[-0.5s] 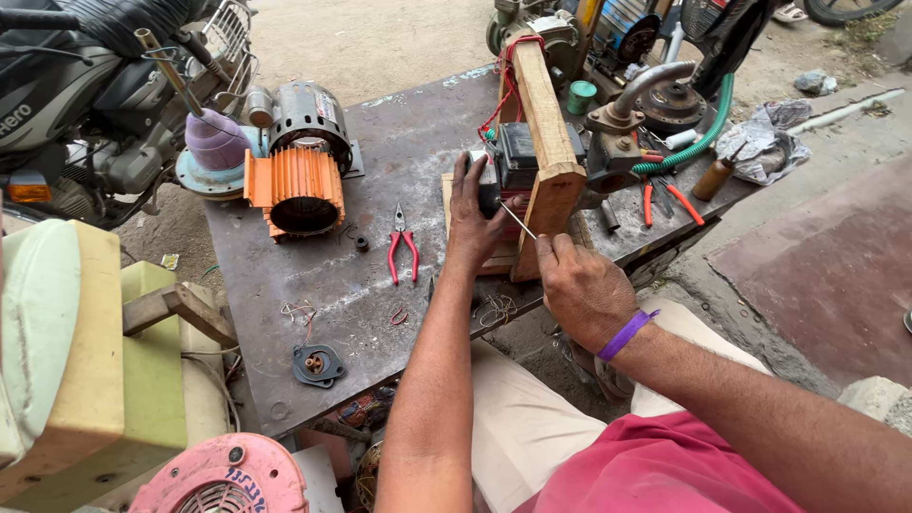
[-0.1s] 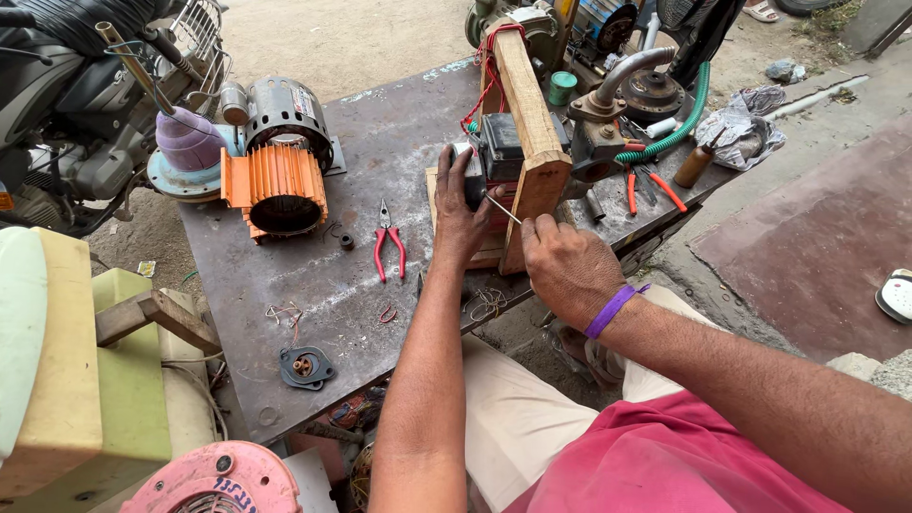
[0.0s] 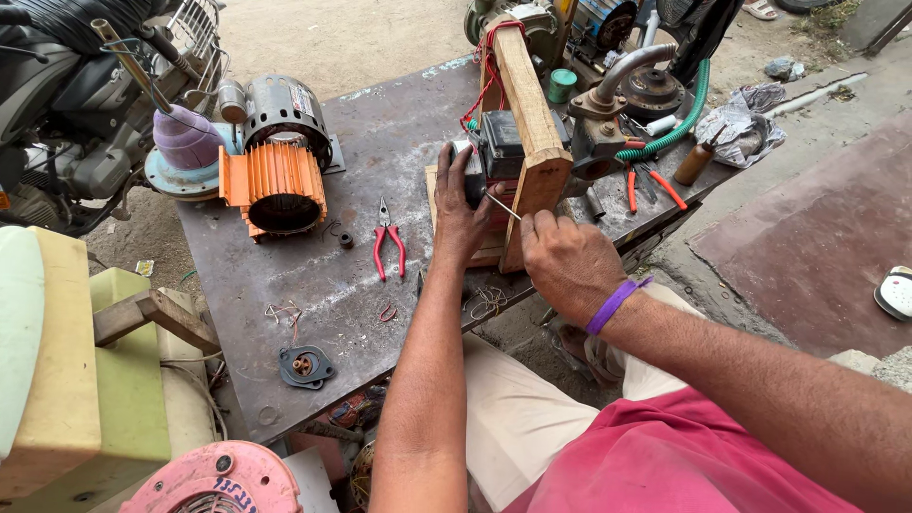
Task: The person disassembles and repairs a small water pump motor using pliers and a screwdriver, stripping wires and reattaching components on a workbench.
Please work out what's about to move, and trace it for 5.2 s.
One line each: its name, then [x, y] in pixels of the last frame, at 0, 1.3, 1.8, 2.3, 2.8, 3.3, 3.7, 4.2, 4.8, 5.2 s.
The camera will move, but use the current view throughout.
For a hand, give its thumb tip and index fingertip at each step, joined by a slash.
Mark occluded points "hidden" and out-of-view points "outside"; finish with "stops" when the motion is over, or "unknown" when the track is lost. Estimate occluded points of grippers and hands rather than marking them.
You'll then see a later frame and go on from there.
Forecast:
green-handled screwdriver: [512, 214] [468, 198] [573, 242] [669, 282] [642, 186] [630, 194] stops
black flanged metal fitting with stem: hidden [425, 282] [425, 282] [425, 282] [425, 282] [425, 282] [429, 300] [427, 295] [447, 290] [447, 290]
left hand: [502, 187]/[467, 147] [492, 174]/[456, 149] [499, 162]/[477, 151] [504, 306]/[485, 288] outside [520, 446]/[495, 435] [441, 289]/[419, 300] [441, 284]/[433, 293] [436, 301]/[417, 308] outside
right hand: [538, 243]/[535, 219] [501, 215]/[519, 196] [521, 194]/[521, 178] [689, 294]/[686, 276] [645, 203]/[646, 186] [644, 292]/[640, 285] [630, 312]/[623, 306] [603, 316]/[596, 311] [605, 315]/[599, 311] [589, 310]/[579, 301]

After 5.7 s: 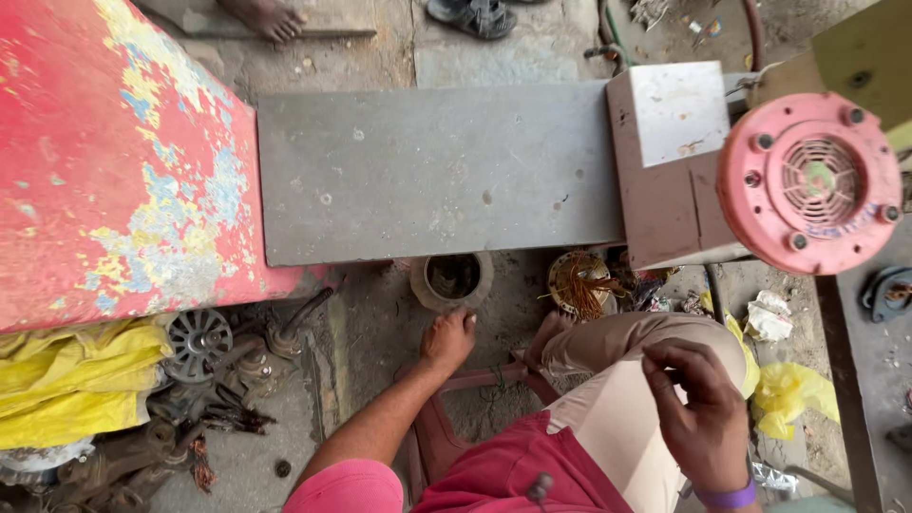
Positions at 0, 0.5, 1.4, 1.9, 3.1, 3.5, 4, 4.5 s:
large translucent plastic jar: [452, 281] [470, 284] [532, 334] [521, 335] [409, 265] [409, 265] hidden hidden
left hand: [478, 315]/[473, 312] [447, 282]/[443, 246] [522, 381]/[538, 334] [528, 378]/[540, 329] [475, 317]/[463, 295] [547, 318]/[523, 291] outside outside
right hand: [657, 370]/[658, 355] [558, 387]/[553, 372] [493, 341]/[497, 327] [489, 337]/[489, 321] outside outside outside outside

